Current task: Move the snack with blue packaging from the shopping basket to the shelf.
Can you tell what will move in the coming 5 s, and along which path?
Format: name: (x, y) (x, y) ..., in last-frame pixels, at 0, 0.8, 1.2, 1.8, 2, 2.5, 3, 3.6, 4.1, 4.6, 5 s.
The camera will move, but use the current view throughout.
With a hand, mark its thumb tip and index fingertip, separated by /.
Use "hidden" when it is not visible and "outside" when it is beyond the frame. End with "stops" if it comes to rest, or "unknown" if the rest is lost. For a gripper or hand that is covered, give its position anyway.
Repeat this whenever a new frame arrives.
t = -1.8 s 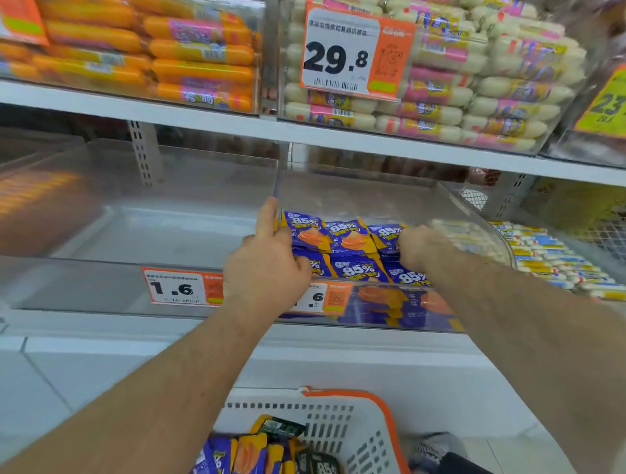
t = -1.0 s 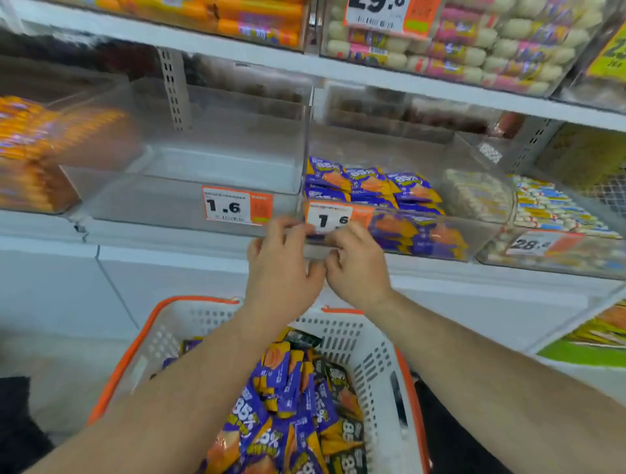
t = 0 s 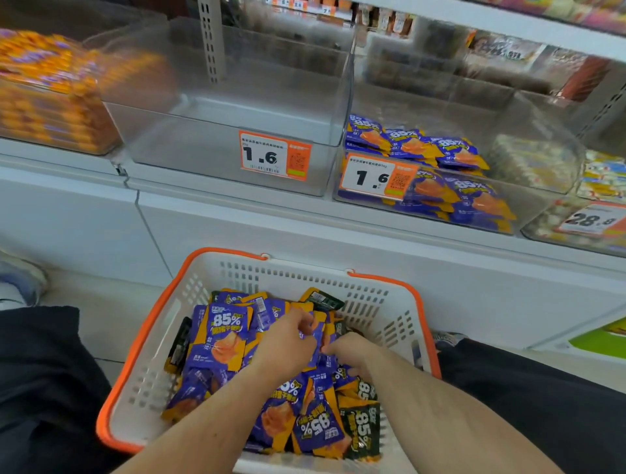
blue 85% snack packet: (323, 347) (331, 269) (373, 140) (367, 154) stops
blue 85% snack packet: hidden hidden hidden hidden hidden (336, 363) (365, 327) (366, 202) (436, 140) (412, 167) (422, 179)
left hand: (308, 334)/(315, 321) (323, 288)/(322, 284) (336, 146)/(334, 120) (325, 179)/(332, 136) (327, 181)/(333, 122) (300, 328)/(300, 302) (308, 323)/(308, 294) (354, 223)/(363, 205) (330, 208)/(349, 159) (343, 193)/(360, 133) (294, 288)/(286, 241)
right hand: (323, 351)/(329, 356) (358, 288)/(373, 267) (396, 166)/(389, 144) (386, 154)/(386, 166) (392, 141)/(394, 141) (337, 344)/(342, 347) (375, 303)/(370, 309) (379, 205)/(400, 171) (452, 134)/(458, 128) (424, 164)/(432, 172) (341, 258)/(331, 238)

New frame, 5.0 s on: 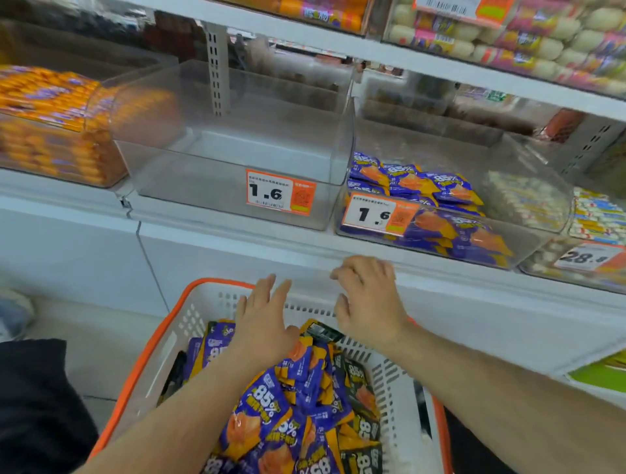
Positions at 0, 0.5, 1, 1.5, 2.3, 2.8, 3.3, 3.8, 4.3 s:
blue 85% snack packet: hidden (302, 369) (309, 375) (352, 309) (475, 217) (470, 224) (478, 232) stops
blue 85% snack packet: hidden hidden hidden hidden hidden hidden hidden (313, 368) (340, 352)
left hand: (296, 323)/(287, 274) (269, 381)/(276, 368) (276, 379)/(278, 365) (350, 304)/(356, 298) (382, 248)/(393, 200) (394, 236)/(404, 178) (312, 332)/(308, 302) (291, 360)/(291, 336) (303, 347)/(281, 331)
right hand: (344, 294)/(334, 273) (296, 372)/(313, 358) (327, 361)/(326, 362) (383, 312)/(382, 294) (454, 209)/(484, 208) (453, 223)/(469, 229) (335, 331)/(343, 337) (313, 376)/(324, 362) (350, 330)/(341, 320)

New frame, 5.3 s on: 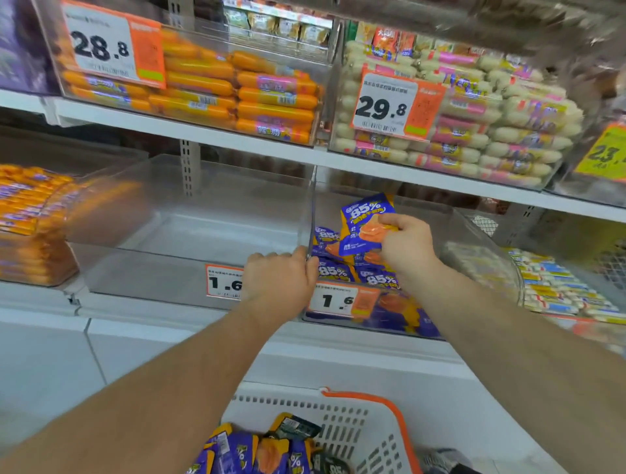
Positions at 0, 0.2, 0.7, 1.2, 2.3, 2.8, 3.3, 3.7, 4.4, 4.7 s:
blue 85% snack packet: (367, 224) (339, 230) (332, 242) stops
blue 85% snack packet: hidden hidden hidden hidden (280, 471) (333, 314) (401, 235) (373, 247) (376, 252) (376, 252)
left hand: (311, 253)/(297, 258) (308, 257)/(294, 273) (307, 257)/(295, 273) (271, 321)/(264, 287) (251, 471)/(243, 422) (318, 342)/(325, 317) (321, 254)/(319, 217) (319, 251)/(314, 211) (278, 360)/(273, 315) (241, 435)/(242, 400)
right hand: (381, 240)/(372, 218) (361, 236)/(353, 225) (345, 248)/(339, 237) (325, 290)/(320, 285) (288, 423)/(278, 423) (353, 331)/(363, 313) (411, 237)/(416, 226) (387, 239)/(386, 242) (305, 369)/(296, 365) outside

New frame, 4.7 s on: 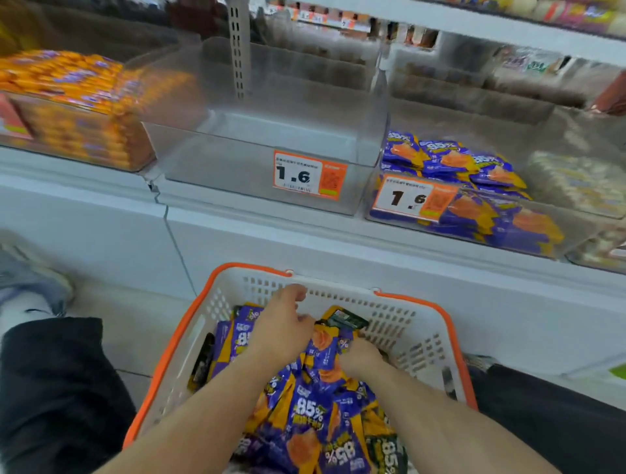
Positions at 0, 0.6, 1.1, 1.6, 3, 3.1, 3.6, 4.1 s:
blue 85% snack packet: (337, 357) (335, 365) (349, 292) (401, 199) (489, 157) (499, 165) stops
left hand: (304, 311)/(304, 286) (306, 333)/(304, 313) (346, 286)/(328, 287) (404, 208)/(386, 177) (409, 144)/(404, 124) (409, 147)/(405, 120) (319, 310)/(329, 300) (309, 333)/(318, 327)
right hand: (347, 361)/(351, 364) (352, 352)/(353, 355) (380, 296)/(384, 290) (387, 263)/(417, 217) (478, 149)/(502, 158) (481, 139)/(490, 134) (360, 313)/(362, 321) (345, 363)/(353, 366)

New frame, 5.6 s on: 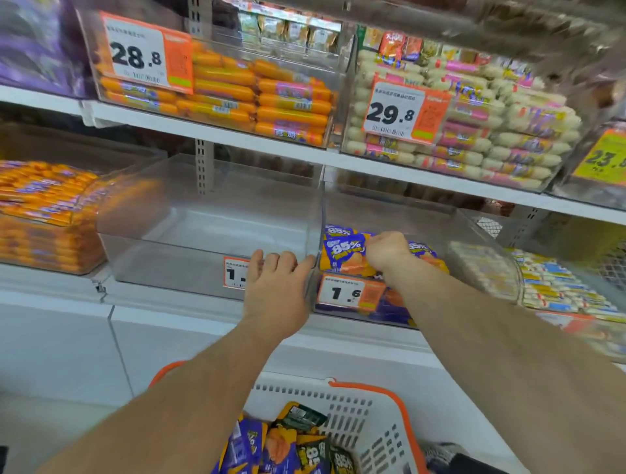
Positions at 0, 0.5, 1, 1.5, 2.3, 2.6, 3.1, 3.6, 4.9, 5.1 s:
blue 85% snack packet: (349, 254) (340, 265) stops
blue 85% snack packet: hidden outside outside outside (321, 402) (324, 337) (406, 239) (387, 271) (392, 280) (392, 280)
left hand: (302, 293)/(303, 266) (309, 285)/(308, 255) (269, 425)/(264, 380) (266, 452)/(263, 417) (309, 414)/(313, 394) (314, 354)/(317, 339) (327, 303)/(330, 260) (319, 298)/(324, 260) outside/(262, 435) outside/(268, 441)
right hand: (374, 245)/(365, 243) (357, 263)/(360, 270) (323, 432)/(321, 438) outside (349, 363)/(336, 355) (347, 341)/(354, 324) (409, 241)/(420, 237) (396, 280)/(413, 285) outside outside

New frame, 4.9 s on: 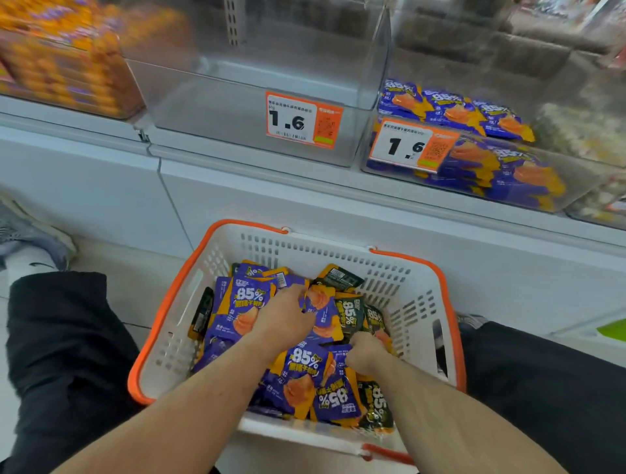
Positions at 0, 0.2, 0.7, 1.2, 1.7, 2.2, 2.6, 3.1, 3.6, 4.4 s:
blue 85% snack packet: (335, 388) (343, 364) (373, 248) (414, 115) (583, 52) (528, 139) (524, 158) stops
blue 85% snack packet: (325, 323) (325, 323) (325, 323) (325, 323) (325, 323) (325, 323) (325, 323) (325, 323) (320, 326) (354, 287)
left hand: (309, 310)/(305, 282) (311, 311)/(311, 287) (358, 247)/(359, 254) (403, 167)/(404, 141) (416, 167)/(435, 99) (407, 180)/(420, 123) (415, 169)/(433, 105) (337, 261)/(331, 215) (309, 287)/(306, 260) (331, 285)/(305, 257)
right hand: (354, 356)/(351, 355) (362, 336)/(354, 323) (367, 216)/(357, 210) (413, 158)/(439, 143) (603, 67)/(606, 53) (535, 135)/(534, 149) (549, 144)/(549, 148) (377, 254)/(364, 252) (327, 334)/(329, 333) (395, 285)/(382, 281)

